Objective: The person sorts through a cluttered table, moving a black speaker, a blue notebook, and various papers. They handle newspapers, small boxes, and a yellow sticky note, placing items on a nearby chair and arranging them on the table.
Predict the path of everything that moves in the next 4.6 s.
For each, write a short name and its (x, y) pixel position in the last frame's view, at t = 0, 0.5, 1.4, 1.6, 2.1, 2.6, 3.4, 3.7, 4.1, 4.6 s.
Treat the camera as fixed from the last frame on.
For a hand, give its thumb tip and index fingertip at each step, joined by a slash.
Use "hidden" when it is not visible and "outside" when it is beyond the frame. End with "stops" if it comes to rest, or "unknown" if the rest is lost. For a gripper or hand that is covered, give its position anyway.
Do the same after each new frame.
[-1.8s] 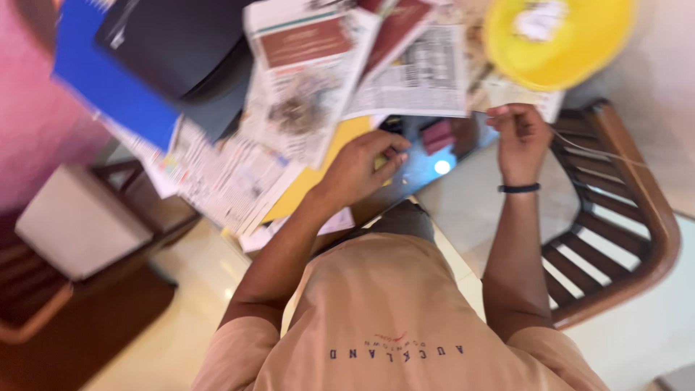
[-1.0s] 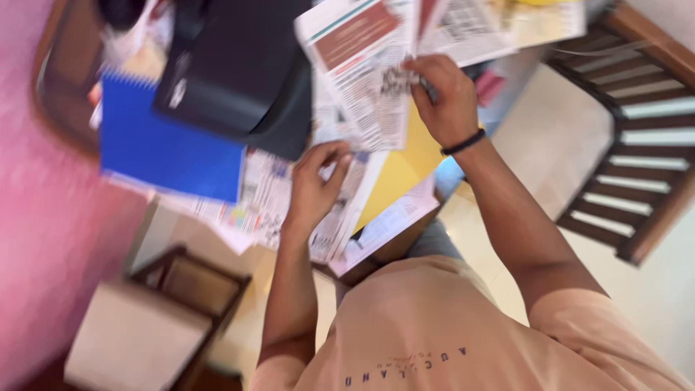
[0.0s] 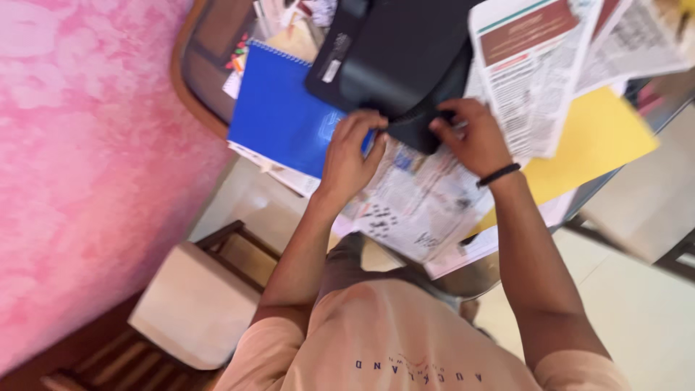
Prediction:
black computer monitor: (400, 60) (376, 65) outside outside outside outside outside outside outside outside
left hand: (385, 137)/(382, 121) (321, 124)/(327, 83) outside outside outside outside outside outside outside outside
right hand: (434, 122)/(443, 106) (417, 126)/(442, 112) outside outside outside outside outside outside outside outside

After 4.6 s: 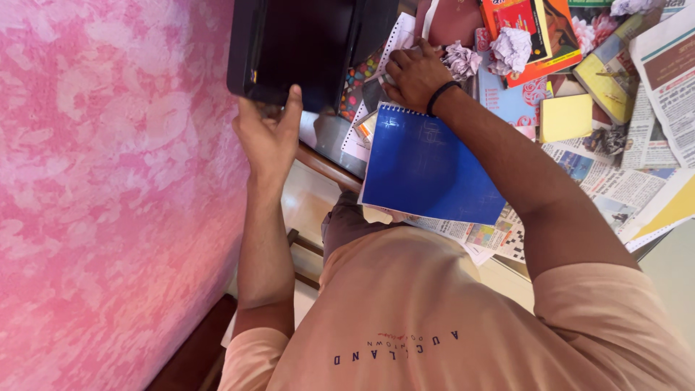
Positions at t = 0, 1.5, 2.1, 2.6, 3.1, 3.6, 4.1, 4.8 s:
black computer monitor: (301, 46) (350, 138) (350, 138) hidden hidden hidden hidden hidden
blue spiral notebook with printed white front: (432, 166) (483, 197) (588, 264) outside outside outside outside outside
yellow mathematics notebook: hidden hidden (563, 190) (563, 190) (563, 190) (563, 190) (563, 190) (464, 208)
left hand: (296, 89)/(274, 81) (431, 213)/(409, 198) (531, 269)/(518, 259) outside outside outside outside (481, 240)/(469, 234)
right hand: (386, 86)/(393, 69) (548, 248)/(576, 227) (671, 304)/(664, 271) outside outside outside outside (569, 237)/(559, 224)

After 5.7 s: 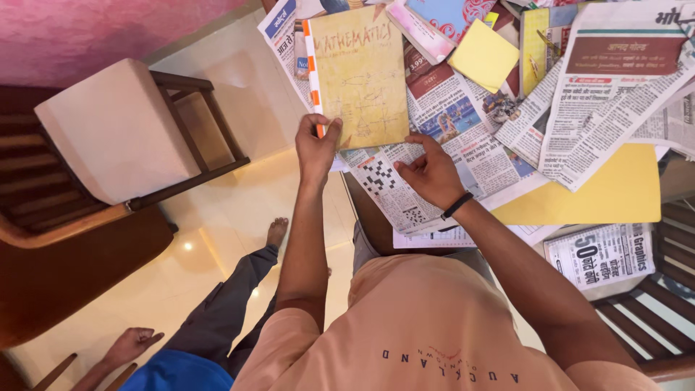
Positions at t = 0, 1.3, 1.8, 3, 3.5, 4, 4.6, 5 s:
yellow mathematics notebook: (356, 78) (605, 257) (613, 274) (613, 274) (613, 274) hidden hidden hidden
peacock cover notebook: hidden (430, 163) (430, 163) (346, 117) (619, 279) (660, 315) (635, 298) (635, 298)
dark grey crumpled scrap: (502, 106) (502, 106) (502, 106) (502, 106) hidden hidden hidden (465, 121)
left hand: (338, 121)/(326, 122) (595, 278)/(602, 256) (608, 337)/(609, 321) (319, 157)/(303, 137) (576, 318)/(570, 292) (620, 311)/(633, 300) (679, 331)/(681, 317) (558, 166)/(550, 147)
right hand: (397, 167)/(408, 140) (619, 316)/(636, 316) (615, 322)/(613, 310) (411, 191)/(420, 156) (635, 334)/(658, 317) (666, 346)/(684, 348) (689, 294)/(693, 286) (656, 245)/(671, 227)

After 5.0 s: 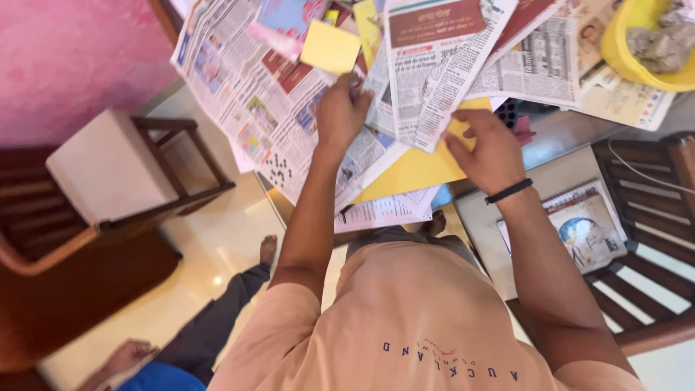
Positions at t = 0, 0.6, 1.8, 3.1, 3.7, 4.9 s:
torn newspaper pieces: (440, 65) (562, 171) (627, 147) (571, 217) (583, 254) (597, 243)
dark grey crumpled scrap: (356, 87) hidden (673, 21) hidden hidden hidden
round yellow pen holder with black perforated top: (508, 111) (508, 111) (508, 111) (508, 111) (508, 111) (555, 188)
left hand: (366, 89)/(354, 74) (449, 153)/(452, 147) outside (621, 167)/(632, 153) (578, 318)/(576, 304) (523, 275)/(530, 256)
right hand: (447, 135)/(456, 116) (523, 170)/(545, 145) (619, 191)/(626, 181) (587, 258)/(592, 255) (592, 281)/(609, 284) (516, 218)/(576, 192)

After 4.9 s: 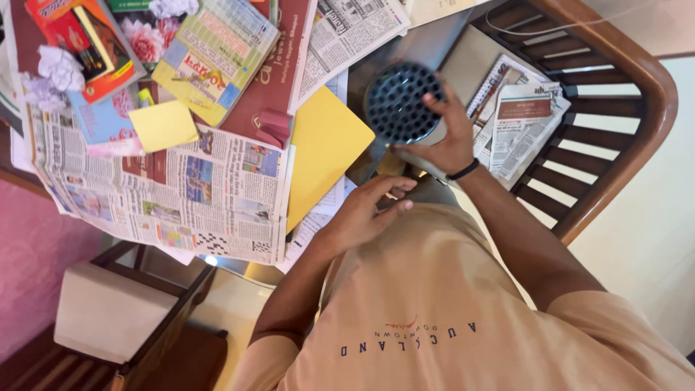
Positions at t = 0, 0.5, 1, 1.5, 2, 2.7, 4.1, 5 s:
round yellow pen holder with black perforated top: (404, 103) (443, 30) (444, 40) (412, 25) stops
folded pink paper scrap: hidden hidden (370, 85) (262, 109) (306, 82) outside stops
folded dark pink paper scrap: (273, 127) (273, 127) (273, 127) (246, 119) (297, 86) outside stops
yellow and green question guide book: (215, 56) (215, 56) (215, 56) (215, 56) (215, 56) (222, 19) (363, 41) (440, 3)
maroon and orange book: (264, 9) (264, 9) (264, 9) (264, 9) (264, 9) (264, 9) outside (380, 18)
left hand: (409, 204)/(411, 181) (382, 108)/(383, 97) (358, 84)/(353, 79) (249, 115)/(240, 103) (289, 108)/(275, 91) (262, 63)/(240, 42) (270, 47)/(258, 38) (278, 57)/(282, 63)
right hand: (398, 146)/(426, 96) (426, 79)/(472, 30) (424, 91)/(467, 44) (311, 104)/(315, 65) (320, 82)/(306, 63) (330, 5)/outside (374, 46)/(372, 20) (398, 25)/outside

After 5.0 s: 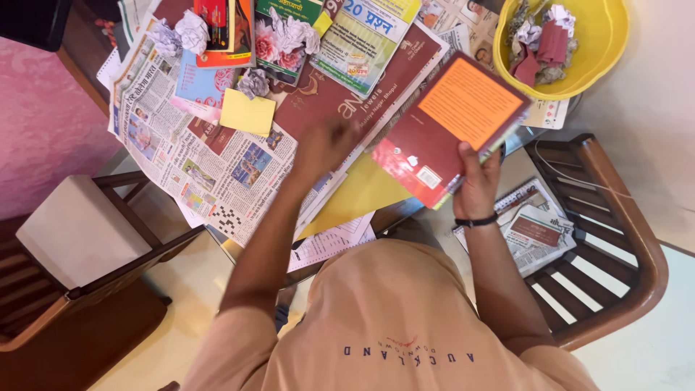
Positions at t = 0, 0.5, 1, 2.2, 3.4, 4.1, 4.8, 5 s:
yellow and green question guide book: (502, 139) (519, 152) (443, 163) (535, 155) hidden hidden hidden hidden
maroon and orange book: (451, 130) (474, 142) (421, 143) (561, 189) hidden hidden hidden hidden
yellow and green question guide book: (367, 38) (380, 39) (343, 146) (527, 206) (527, 244) stops
crumpled white paper: (295, 35) (295, 35) (295, 35) (295, 35) (295, 35) (295, 35) (401, 113) (545, 67)
left hand: (355, 125)/(354, 129) (368, 30)/outside (331, 136)/(319, 105) (478, 204)/(472, 160) (502, 277)/(504, 262) (366, 181)/(367, 171) (400, 132)/(394, 113) (420, 147)/(423, 132)
right hand: (465, 144)/(475, 126) (485, 157)/(499, 138) (429, 155)/(436, 128) (508, 214)/(532, 189) (533, 265)/(548, 262) (392, 180)/(394, 173) (397, 133)/(409, 109) (521, 90)/(541, 80)

